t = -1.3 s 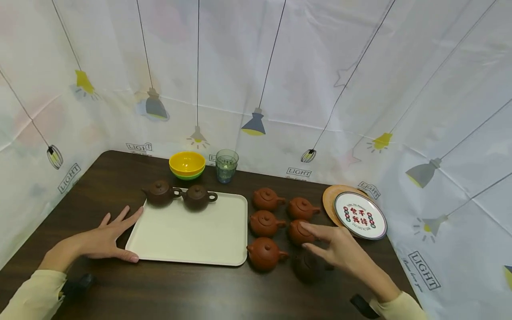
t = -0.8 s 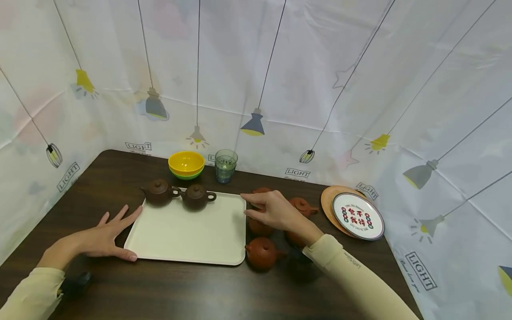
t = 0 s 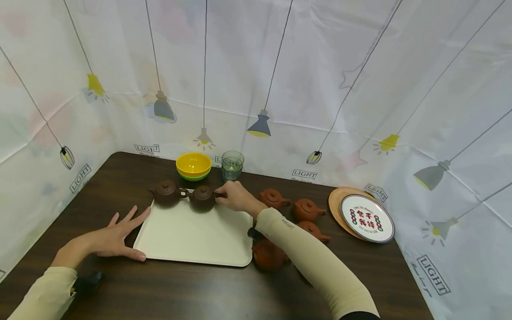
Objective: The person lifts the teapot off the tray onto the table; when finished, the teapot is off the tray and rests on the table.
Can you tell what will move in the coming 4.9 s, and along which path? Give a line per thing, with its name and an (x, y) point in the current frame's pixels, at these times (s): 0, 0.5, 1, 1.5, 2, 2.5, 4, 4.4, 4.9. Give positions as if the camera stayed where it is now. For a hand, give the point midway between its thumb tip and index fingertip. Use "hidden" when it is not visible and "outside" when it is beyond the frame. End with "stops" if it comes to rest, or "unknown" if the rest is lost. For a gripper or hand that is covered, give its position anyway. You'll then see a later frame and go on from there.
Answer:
dark brown clay teapot: (202, 198) (203, 199) (215, 196) (242, 215) (268, 257) (269, 291) stops
right hand: (224, 195) (224, 196) (238, 194) (267, 213) (290, 254) (292, 284) (291, 280) (266, 247) (219, 214)

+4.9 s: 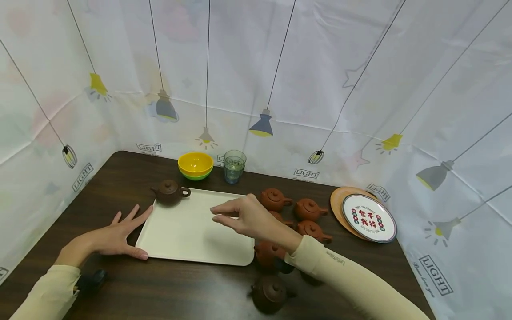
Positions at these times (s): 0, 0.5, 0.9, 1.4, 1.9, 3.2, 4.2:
dark brown clay teapot: (169, 192) (169, 192) (169, 193) (169, 193) (169, 194) (278, 255) (318, 307)
right hand: (222, 214) (202, 196) (193, 193) (193, 191) (195, 192) (304, 252) (343, 303)

